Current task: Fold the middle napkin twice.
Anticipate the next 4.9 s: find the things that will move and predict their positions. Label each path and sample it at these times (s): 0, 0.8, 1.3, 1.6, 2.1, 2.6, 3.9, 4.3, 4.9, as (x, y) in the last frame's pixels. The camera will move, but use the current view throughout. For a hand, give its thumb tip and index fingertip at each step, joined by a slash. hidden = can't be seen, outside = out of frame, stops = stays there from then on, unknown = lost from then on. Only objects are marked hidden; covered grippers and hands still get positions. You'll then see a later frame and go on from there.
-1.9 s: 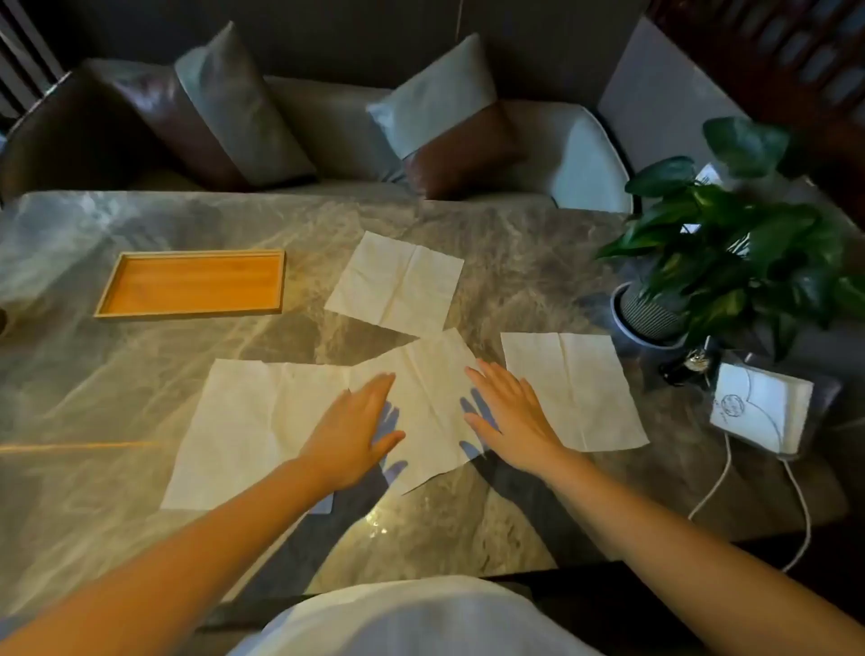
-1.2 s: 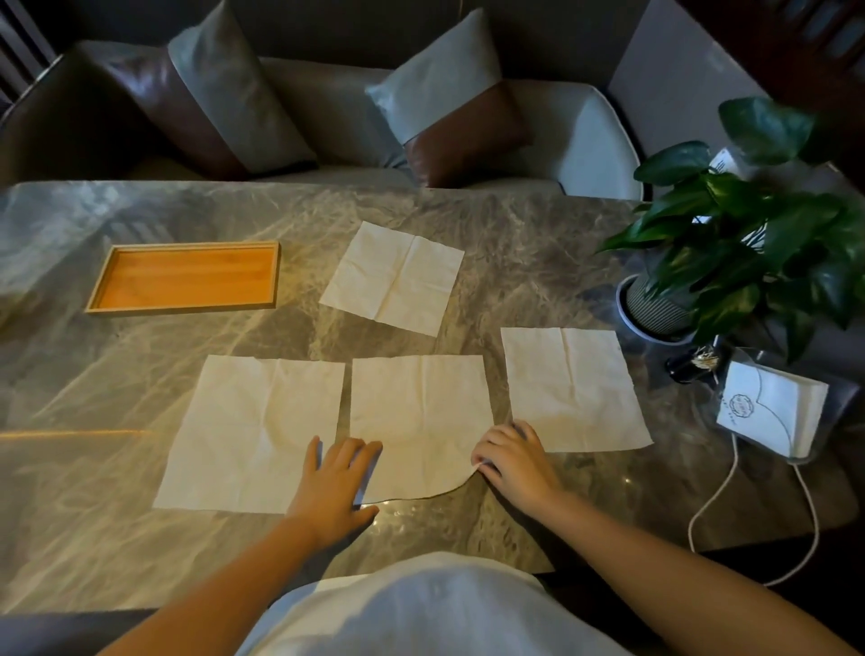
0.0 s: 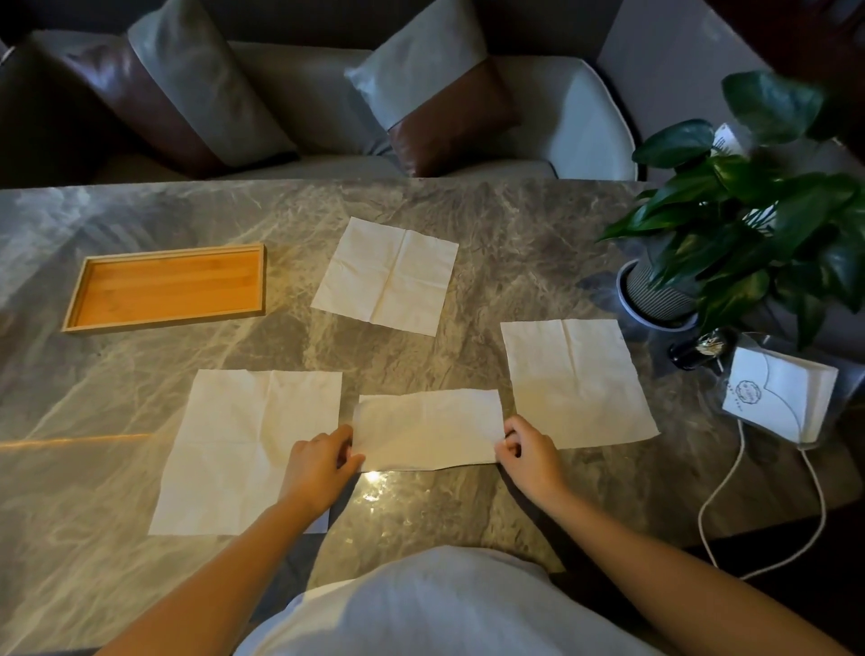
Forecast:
white paper napkin: (427, 430) (435, 434) (434, 434) (430, 408) (419, 428) (421, 419) (426, 439) stops
left hand: (362, 449)/(352, 449) (418, 467)/(423, 428) (359, 452)/(356, 411) (407, 453)/(414, 422) (383, 486)/(406, 442) (390, 449)/(398, 444) (386, 451)/(385, 461) (384, 447)/(384, 462) (413, 473)/(411, 426)
right hand: (495, 443)/(500, 444) (440, 454)/(434, 414) (489, 464)/(484, 423) (443, 469)/(449, 440) (443, 490)/(440, 472) (431, 493)/(434, 446) (447, 452)/(449, 454) (446, 454)/(459, 466) (422, 457)/(423, 410)

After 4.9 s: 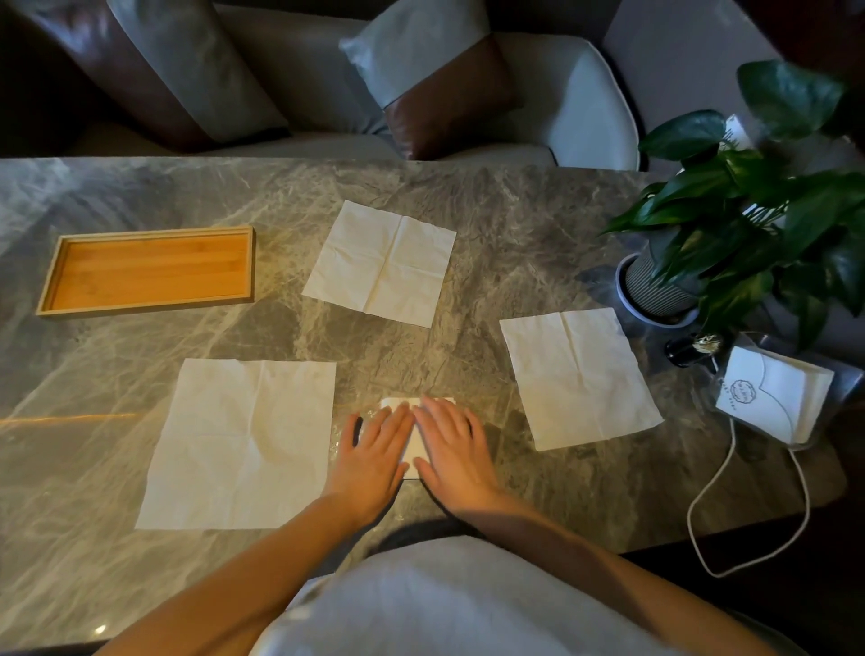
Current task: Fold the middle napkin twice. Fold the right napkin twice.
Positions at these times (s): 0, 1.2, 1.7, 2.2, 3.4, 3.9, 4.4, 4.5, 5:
white paper napkin: (578, 377) (578, 377) (578, 377) (597, 373) (597, 414) (581, 413) (575, 428) (573, 430) (565, 434)
left hand: (406, 469)/(405, 420) (394, 450)/(393, 401) (452, 437)/(436, 376) (572, 435)/(557, 381) (549, 430)/(549, 422) (533, 449)/(548, 444) (512, 454)/(521, 461) (511, 453)/(517, 461) (505, 466)/(498, 454)
right hand: (415, 452)/(417, 404) (441, 446)/(448, 397) (483, 443)/(487, 399) (598, 438)/(593, 396) (638, 458)/(629, 406) (641, 455)/(621, 433) (623, 440)/(615, 431) (617, 450)/(608, 427) (617, 448)/(615, 416)

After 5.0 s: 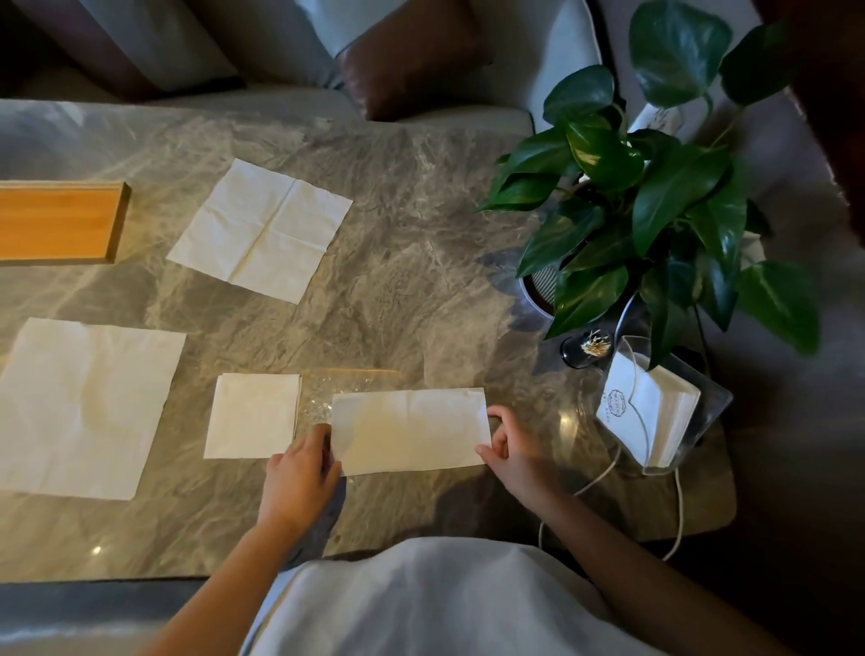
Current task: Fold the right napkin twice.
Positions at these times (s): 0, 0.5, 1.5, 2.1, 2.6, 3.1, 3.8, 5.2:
white paper napkin: (409, 430) (407, 429) (407, 423) (399, 404) (425, 426) (440, 433) stops
left hand: (338, 458)/(333, 445) (389, 453)/(374, 404) (391, 442)/(399, 408) (373, 464)/(386, 440) (396, 462)/(403, 462) (398, 451)/(395, 453) (395, 443)/(395, 446) (405, 455)/(402, 405)
right hand: (476, 450)/(485, 414) (421, 458)/(417, 403) (444, 473)/(441, 462) (440, 450)/(444, 447) (461, 459)/(454, 449) (464, 447)/(467, 439) (461, 452)/(475, 423) (471, 459)/(470, 405)

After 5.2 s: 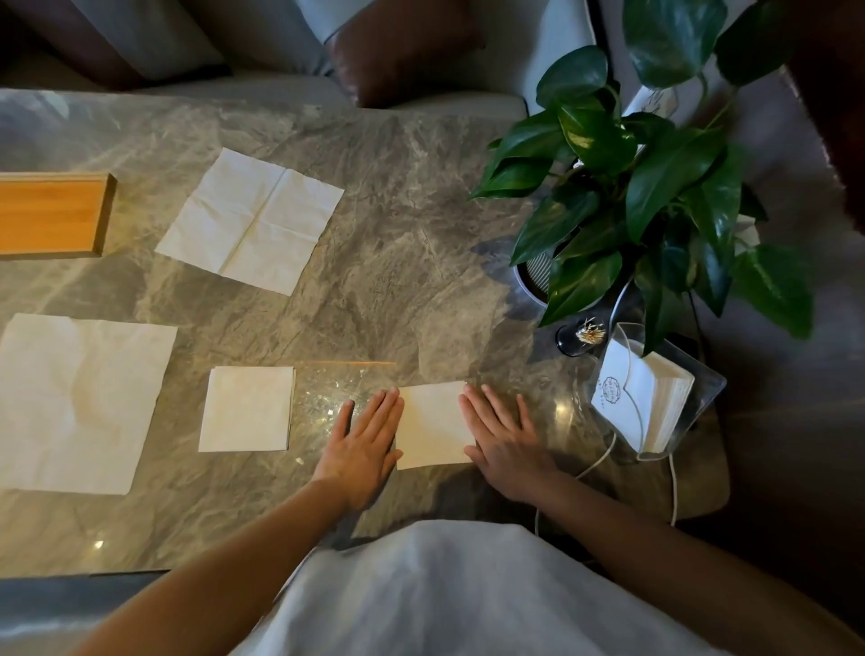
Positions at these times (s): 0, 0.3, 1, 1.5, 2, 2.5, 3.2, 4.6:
white paper napkin: (434, 425) (432, 424) (438, 420) (408, 421) (330, 423) (247, 413) (243, 408) (243, 407)
left hand: (401, 445)/(397, 396) (404, 436)/(387, 404) (417, 412)/(423, 411) (381, 415)/(396, 401) (281, 421)/(291, 406) (194, 411)/(204, 398) (198, 409)/(200, 389) (210, 433)/(205, 395)
right hand: (466, 448)/(465, 395) (459, 463)/(451, 421) (461, 433)/(463, 403) (441, 422)/(441, 415) (380, 406)/(367, 410) (295, 400)/(285, 403) (294, 401)/(292, 392) (279, 416)/(284, 397)

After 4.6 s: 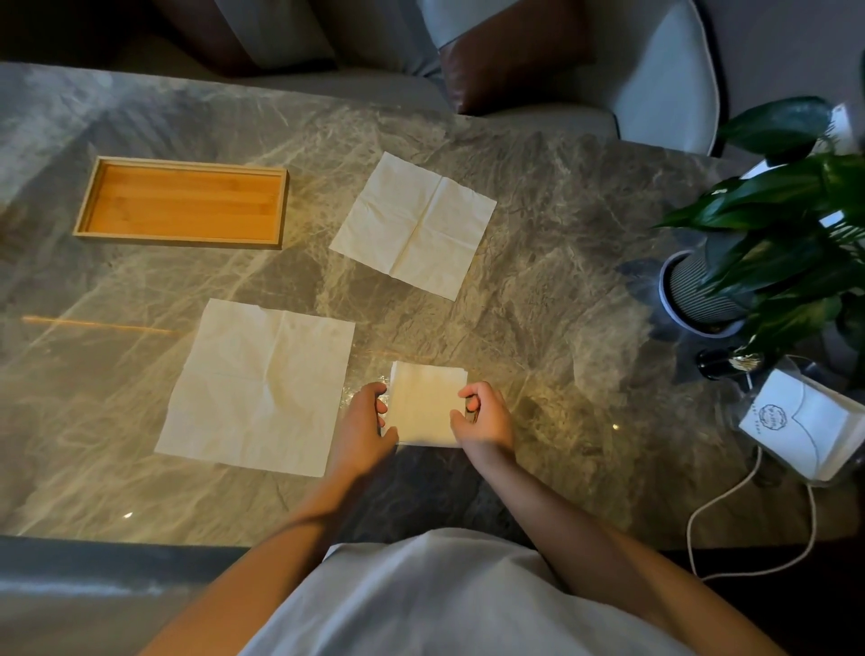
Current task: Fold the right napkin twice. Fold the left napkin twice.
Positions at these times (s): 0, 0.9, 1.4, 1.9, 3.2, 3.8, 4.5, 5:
white paper napkin: (259, 385) (269, 384) (270, 394) (276, 408) (291, 401) (286, 400) (292, 398) (288, 390)
left hand: (400, 427)/(387, 390) (206, 458)/(191, 408) (221, 488)/(200, 431) (175, 460)/(198, 434) (203, 424)/(199, 416) (202, 419)/(200, 426) (273, 425)/(270, 383) (239, 432)/(244, 396)
right hand: (454, 415)/(459, 398) (300, 463)/(293, 423) (319, 421)/(316, 425) (319, 467)/(315, 419) (350, 424)/(358, 380) (325, 418)/(323, 385) (314, 418)/(293, 378) (335, 417)/(326, 369)

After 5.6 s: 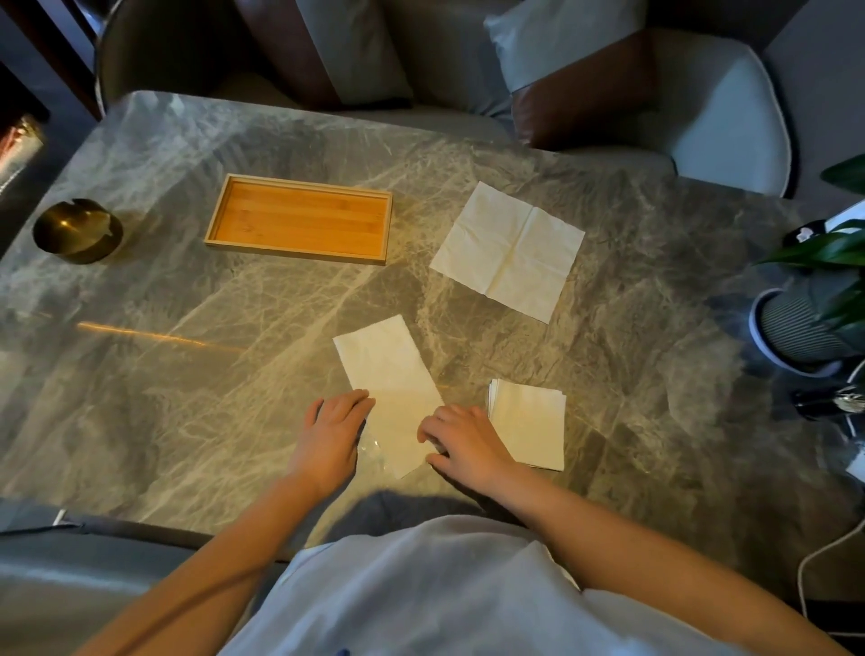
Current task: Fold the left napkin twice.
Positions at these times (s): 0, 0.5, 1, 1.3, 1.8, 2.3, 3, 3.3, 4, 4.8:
white paper napkin: (392, 394) (396, 405) (395, 393) (391, 408) (397, 416) stops
left hand: (353, 429)/(370, 394) (355, 438)/(367, 399) (358, 420)/(372, 402) (364, 441)/(372, 443) (354, 431)/(356, 442) (352, 427)/(354, 430) (353, 426)/(352, 427) (352, 429)/(351, 418) (377, 436)/(373, 389) (375, 438)/(357, 391)
right hand: (425, 454)/(420, 435) (428, 459)/(418, 443) (424, 436)/(421, 414) (436, 431)/(429, 427) (431, 427)/(436, 428) (434, 427)/(438, 425) (427, 433)/(437, 411) (428, 425)/(439, 408) (391, 438)/(393, 387) (418, 445)/(423, 393)

